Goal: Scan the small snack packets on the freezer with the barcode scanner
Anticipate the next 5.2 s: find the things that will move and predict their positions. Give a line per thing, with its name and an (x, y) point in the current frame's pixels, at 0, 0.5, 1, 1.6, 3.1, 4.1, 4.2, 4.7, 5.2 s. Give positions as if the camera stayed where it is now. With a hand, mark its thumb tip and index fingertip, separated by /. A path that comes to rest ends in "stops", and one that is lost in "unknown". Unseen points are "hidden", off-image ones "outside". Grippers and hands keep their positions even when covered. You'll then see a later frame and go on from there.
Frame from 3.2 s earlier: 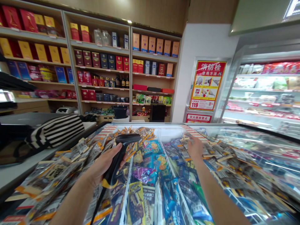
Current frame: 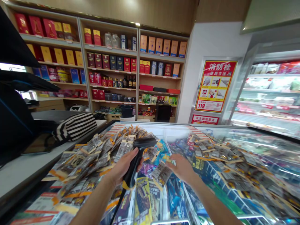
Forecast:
black and yellow barcode scanner: (136, 157) (139, 163) (147, 155) (147, 161) (141, 170) (140, 172) (140, 172) (137, 167) (145, 169)
small orange-edged snack packet: (162, 173) (160, 174) (184, 147) (184, 147) hidden hidden hidden hidden hidden
small orange-edged snack packet: hidden hidden hidden hidden (174, 148) (169, 148) (168, 150) (175, 150) (185, 144)
left hand: (139, 149)/(142, 158) (141, 154)/(143, 164) (148, 147)/(153, 154) (149, 153)/(153, 163) (142, 163)/(146, 170) (140, 164)/(143, 176) (140, 164)/(144, 175) (137, 159)/(145, 165) (146, 159)/(152, 169)
right hand: (166, 164)/(168, 161) (164, 164)/(174, 170) (184, 149)/(183, 144) (185, 148)/(183, 143) (179, 141)/(178, 139) (172, 149)/(173, 143) (170, 151)/(171, 146) (174, 150)/(171, 148) (182, 149)/(181, 146)

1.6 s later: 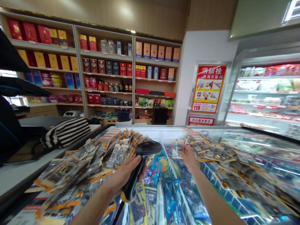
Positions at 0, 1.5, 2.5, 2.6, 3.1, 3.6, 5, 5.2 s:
black and yellow barcode scanner: (139, 164) (133, 174) (131, 177) (132, 177) (129, 172) (137, 173) (121, 166) (122, 167)
small orange-edged snack packet: hidden (168, 150) (164, 150) (162, 153) (170, 152) (180, 146) hidden hidden
left hand: (142, 157)/(146, 167) (134, 167)/(138, 175) (132, 169)/(135, 180) (132, 169)/(136, 180) (129, 163)/(138, 169) (138, 163)/(145, 173) (126, 154)/(129, 164) (127, 155)/(131, 163)
right hand: (180, 150)/(179, 145) (173, 143)/(172, 141) (166, 152)/(167, 145) (165, 154)/(166, 149) (169, 153)/(166, 150) (178, 152)/(176, 148) (161, 151)/(163, 160) (141, 161)/(148, 161)

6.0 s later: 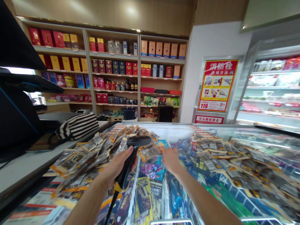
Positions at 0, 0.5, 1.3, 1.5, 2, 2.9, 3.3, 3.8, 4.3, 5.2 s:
black and yellow barcode scanner: (131, 158) (133, 160) (137, 161) (139, 163) (141, 166) (135, 161) (134, 161) (134, 162) (138, 165) (135, 161)
small orange-edged snack packet: (150, 152) (181, 150) (177, 150) (178, 151) (177, 146) (196, 143) hidden hidden hidden hidden
small orange-edged snack packet: hidden hidden (152, 168) (152, 168) (152, 168) (152, 168) (152, 168) (164, 161) (176, 147) (191, 142)
left hand: (135, 147)/(139, 158) (136, 150)/(138, 161) (140, 152)/(142, 164) (143, 154)/(144, 163) (143, 156)/(147, 163) (137, 151)/(143, 158) (137, 150)/(140, 156) (137, 152)/(140, 162) (140, 155)/(142, 164) (137, 151)/(143, 158)
right hand: (164, 155)/(160, 151) (188, 150)/(191, 150) (176, 151)/(177, 146) (181, 151)/(180, 149) (178, 146)/(177, 142) (197, 141)/(202, 134) (181, 148)/(182, 152) (166, 168)/(168, 160) (179, 147)/(179, 143) (193, 142)/(196, 135)

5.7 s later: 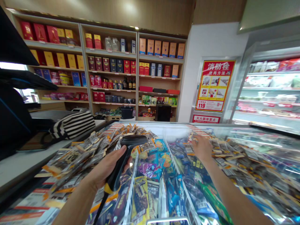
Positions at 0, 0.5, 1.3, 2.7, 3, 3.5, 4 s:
black and yellow barcode scanner: (123, 159) (125, 159) (133, 165) (123, 157) (127, 159) (133, 166) (128, 162)
small orange-edged snack packet: hidden (152, 144) (170, 143) hidden hidden hidden hidden
small orange-edged snack packet: hidden hidden hidden (151, 138) (160, 136) (172, 145) (175, 144)
left hand: (128, 148)/(130, 158) (129, 148)/(132, 158) (134, 155)/(136, 169) (125, 146)/(130, 155) (129, 148)/(132, 160) (136, 157)/(138, 168) (133, 154)/(135, 165)
right hand: (193, 141)/(193, 138) (154, 145)/(158, 144) (174, 140)/(174, 138) (153, 138)/(156, 141) (165, 137)/(164, 137) (175, 136)/(173, 135) (180, 135)/(178, 135)

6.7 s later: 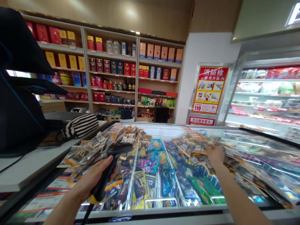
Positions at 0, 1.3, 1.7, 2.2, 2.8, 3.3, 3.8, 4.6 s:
black and yellow barcode scanner: (110, 167) (106, 173) (112, 174) (122, 172) (127, 172) (119, 160) (107, 159) (112, 169)
small orange-edged snack packet: hidden (139, 150) (157, 150) (164, 147) (165, 147) (179, 143) hidden hidden
left hand: (115, 158)/(117, 168) (111, 161)/(113, 174) (117, 163)/(119, 174) (126, 163)/(127, 172) (131, 162)/(132, 171) (122, 150)/(125, 158) (112, 149)/(114, 157) (115, 160)/(119, 171)
right hand: (208, 146)/(209, 146) (146, 152)/(143, 152) (163, 152)/(162, 151) (169, 151)/(167, 151) (169, 152)/(168, 151) (184, 146)/(183, 146) (149, 153)/(149, 153) (166, 149)/(166, 144)

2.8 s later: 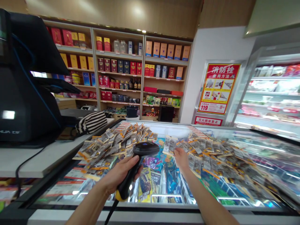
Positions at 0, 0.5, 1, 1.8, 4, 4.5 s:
black and yellow barcode scanner: (136, 166) (128, 155) (118, 154) (122, 163) (139, 163) (139, 164)
small orange-edged snack packet: (170, 146) (185, 142) hidden hidden hidden hidden
left hand: (139, 157)/(141, 165) (131, 146)/(134, 154) (122, 145)/(124, 151) (125, 155)/(129, 164) (141, 154)/(148, 160) (142, 154)/(147, 162)
right hand: (175, 150)/(174, 149) (190, 145)/(189, 145) (155, 150)/(154, 150) (172, 147)/(171, 142) (175, 150)/(175, 147) (175, 150)/(175, 147)

